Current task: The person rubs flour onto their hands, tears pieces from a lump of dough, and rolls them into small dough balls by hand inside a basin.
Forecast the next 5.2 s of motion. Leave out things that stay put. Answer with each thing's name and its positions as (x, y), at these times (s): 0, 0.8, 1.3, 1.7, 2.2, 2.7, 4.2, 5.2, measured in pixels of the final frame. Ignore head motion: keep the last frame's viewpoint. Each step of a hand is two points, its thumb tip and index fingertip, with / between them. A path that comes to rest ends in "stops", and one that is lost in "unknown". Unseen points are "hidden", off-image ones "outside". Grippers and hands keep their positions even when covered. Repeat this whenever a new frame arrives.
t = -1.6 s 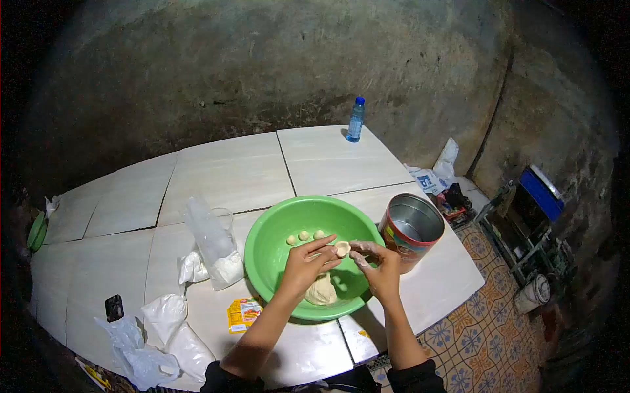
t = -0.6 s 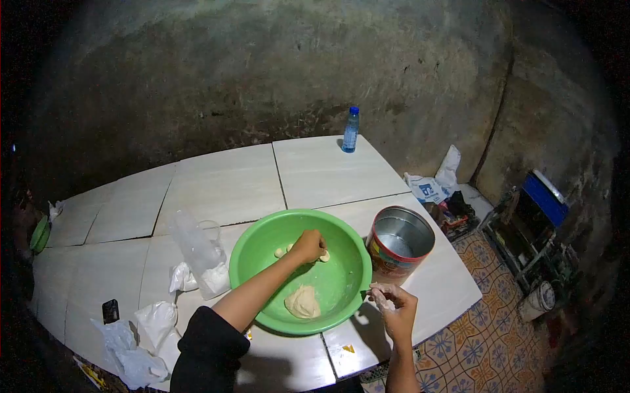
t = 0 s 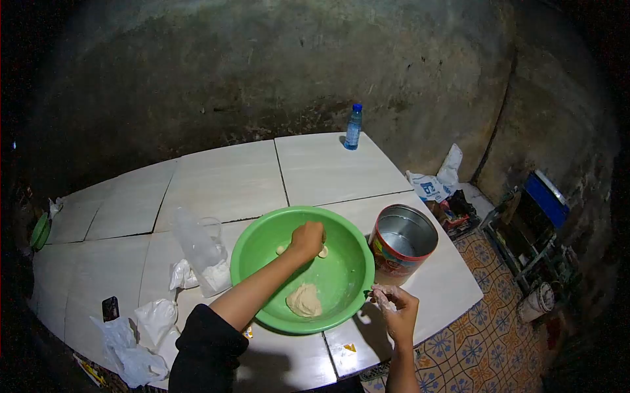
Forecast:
small dough ball: hidden hidden hidden (317, 236) (308, 255) (310, 250) stops
left hand: (318, 244)/(321, 236) (306, 243)/(308, 239) (310, 244)/(312, 242) (319, 238)/(314, 228) (304, 248)/(307, 245) (300, 250)/(304, 246) (307, 250)/(307, 241) (306, 251)/(307, 241)
right hand: (377, 291)/(375, 286) (373, 290)/(372, 286) (365, 291)/(362, 287) (367, 284)/(365, 281) (313, 262)/(312, 240) (314, 256)/(315, 241) stops

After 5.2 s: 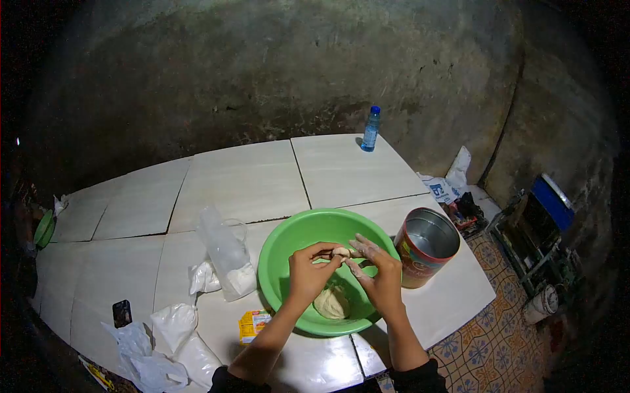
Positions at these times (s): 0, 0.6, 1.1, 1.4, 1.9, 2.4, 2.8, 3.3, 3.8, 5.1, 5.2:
right hand: (350, 258)/(354, 242) (353, 254)/(356, 244) (349, 257)/(351, 245) (350, 257)/(353, 245) (353, 257)/(354, 246) (354, 255)/(355, 244) (352, 262)/(354, 248) (349, 261)/(352, 253) (352, 258)/(356, 250) (387, 256)/(385, 253) (387, 256)/(385, 252)

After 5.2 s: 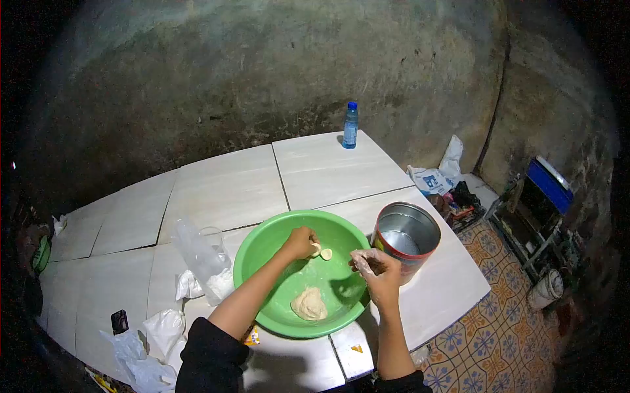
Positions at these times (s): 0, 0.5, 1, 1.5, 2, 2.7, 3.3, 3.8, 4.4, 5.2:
small dough ball: hidden hidden hidden hidden hidden (322, 256) (306, 253) (316, 258) (330, 263) (346, 282)
left hand: (317, 246)/(315, 242) (313, 247)/(314, 240) (314, 246)/(316, 241) (301, 233)/(303, 231) (291, 244)/(295, 240) (314, 256)/(313, 248) (295, 245)/(309, 244) (289, 239)/(319, 245) (300, 243)/(323, 252) (316, 302)/(292, 285)
right hand: (355, 256)/(354, 252) (353, 256)/(352, 253) (354, 256)/(352, 253) (353, 256)/(351, 253) (351, 257)/(349, 254) (331, 261)/(332, 249) (313, 260)/(306, 246) (325, 267)/(310, 247) (328, 266)/(330, 254) (353, 281)/(350, 276)

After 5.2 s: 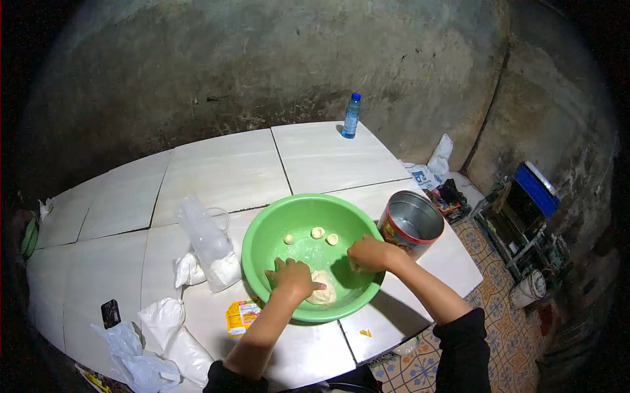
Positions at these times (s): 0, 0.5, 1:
small dough ball: (354, 266) (351, 276) (343, 276)
left hand: (325, 286)/(298, 270) (322, 283)/(290, 260) (322, 283)/(293, 267)
right hand: (361, 265)/(357, 261) (356, 272)/(346, 270) (345, 272)/(341, 268)

